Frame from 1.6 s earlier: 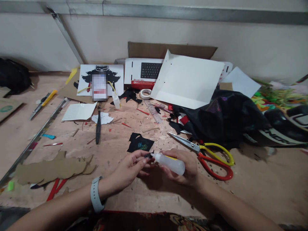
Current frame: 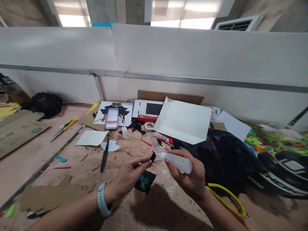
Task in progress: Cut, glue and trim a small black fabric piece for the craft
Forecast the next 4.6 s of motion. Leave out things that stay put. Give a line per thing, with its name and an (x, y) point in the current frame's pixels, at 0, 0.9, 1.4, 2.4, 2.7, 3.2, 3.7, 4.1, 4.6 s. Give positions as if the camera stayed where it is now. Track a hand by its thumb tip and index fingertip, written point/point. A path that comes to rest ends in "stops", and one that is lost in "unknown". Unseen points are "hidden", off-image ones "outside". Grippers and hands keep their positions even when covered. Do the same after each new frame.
translucent glue bottle with yellow label: (178, 162) (175, 167) (173, 168) (168, 172) (168, 173) (168, 171) (167, 177) (166, 184) (166, 176)
right hand: (168, 159)/(168, 154) (166, 164)/(166, 157) (164, 166)/(165, 157) (159, 172)/(160, 163) (160, 171)/(162, 161) (160, 169)/(162, 161) (157, 174)/(158, 166) (155, 178)/(156, 170) (158, 173)/(157, 164)

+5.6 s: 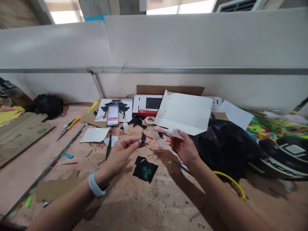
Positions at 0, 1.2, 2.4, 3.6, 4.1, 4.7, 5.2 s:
translucent glue bottle with yellow label: (174, 133) (147, 138) (139, 136) stops
small black fabric strip: (143, 139) (129, 154) (132, 162) (140, 175) (142, 178) (157, 162) (156, 160)
black fabric piece with green-blue motif: (145, 169) (145, 169) (145, 169) (145, 169) (145, 169) (145, 168) (145, 163)
left hand: (144, 141)/(145, 140) (128, 155)/(131, 156) (131, 162)/(133, 165) (138, 176)/(140, 179) (138, 181)/(141, 181) (138, 167)/(138, 167) (143, 159)/(141, 150)
right hand: (176, 130)/(174, 132) (146, 142)/(147, 136) (138, 140)/(138, 137) (144, 172)/(144, 176) (146, 175)/(147, 181) (162, 162)/(161, 163) (160, 160)/(159, 162)

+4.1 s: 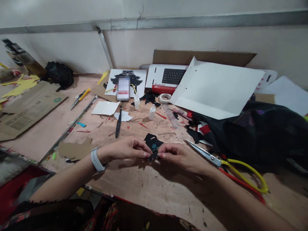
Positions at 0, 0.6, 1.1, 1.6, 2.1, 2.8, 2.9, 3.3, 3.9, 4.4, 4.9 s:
small black fabric strip: (154, 155) (171, 142) (169, 140) (176, 133) (180, 132) (174, 137) (176, 137) (175, 138) hidden hidden hidden
black fabric piece with green-blue motif: (153, 142) (156, 146) (157, 141) (164, 140) (166, 143) (163, 138) (165, 138) (164, 136) (177, 131) (195, 140) (190, 135)
left hand: (149, 157)/(152, 157) (149, 144)/(148, 144) (155, 138)/(153, 129) (159, 137)/(160, 130) (164, 137)/(166, 128) (165, 135)/(165, 134) (162, 134)/(163, 133) (164, 129)/(164, 131) (183, 123)/(182, 129) (207, 131)/(205, 138) (195, 125)/(196, 129)
right hand: (159, 154)/(158, 159) (179, 143)/(176, 144) (176, 140)/(173, 143) (183, 135)/(179, 135) (186, 135)/(184, 134) (182, 139)/(178, 140) (183, 139)/(180, 139) (182, 139)/(179, 140) (183, 132)/(179, 134) (179, 145)/(176, 144) (187, 144)/(179, 135)

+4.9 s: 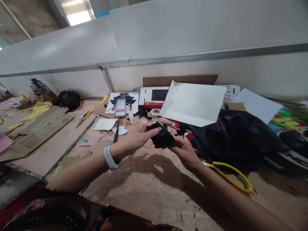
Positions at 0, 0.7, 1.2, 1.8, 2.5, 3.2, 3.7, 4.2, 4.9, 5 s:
left hand: (164, 129)/(168, 132) (161, 129)/(166, 132) (161, 129)/(165, 133) (160, 131)/(162, 132) (159, 134)/(160, 132) (159, 140)/(157, 132) (159, 140)/(157, 132) (160, 143)/(156, 132) (160, 137)/(157, 132) (160, 137)/(158, 132)
right hand: (165, 145)/(161, 140) (166, 145)/(162, 144) (166, 145)/(161, 141) (165, 144)/(160, 138) (164, 143)/(161, 142) (164, 143)/(162, 142) (169, 141)/(164, 140) (162, 143)/(160, 140) (163, 141)/(160, 138) (163, 140)/(160, 137)

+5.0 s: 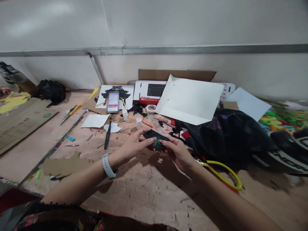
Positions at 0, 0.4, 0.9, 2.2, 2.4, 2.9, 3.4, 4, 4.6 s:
black fabric piece with green-blue motif: (156, 140) (157, 140) (156, 140) (161, 148) (162, 147) (162, 147) (157, 143) stops
left hand: (157, 138)/(154, 131) (157, 140)/(152, 128) (157, 141)/(152, 127) (163, 155)/(157, 136) (162, 154)/(156, 136) (162, 155)/(156, 139) (154, 143)/(146, 126) (150, 133)/(146, 129) (151, 137)/(146, 128)

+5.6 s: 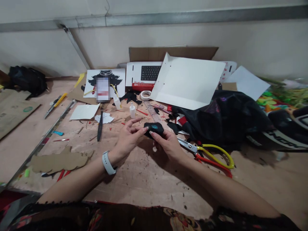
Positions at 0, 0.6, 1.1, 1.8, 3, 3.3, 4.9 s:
black fabric piece with green-blue motif: (154, 130) (154, 130) (154, 128) (143, 137) (142, 141) (143, 138) (145, 142)
left hand: (150, 127)/(142, 118) (149, 128)/(143, 118) (146, 125)/(142, 117) (136, 126)/(145, 127) (152, 147)/(145, 125) (150, 144)/(146, 126) (144, 135)/(142, 130)
right hand: (152, 133)/(151, 135) (152, 132)/(152, 133) (152, 132)/(151, 130) (154, 139)/(148, 133) (147, 139)/(149, 140) (150, 137)/(152, 137) (152, 134)/(147, 141)

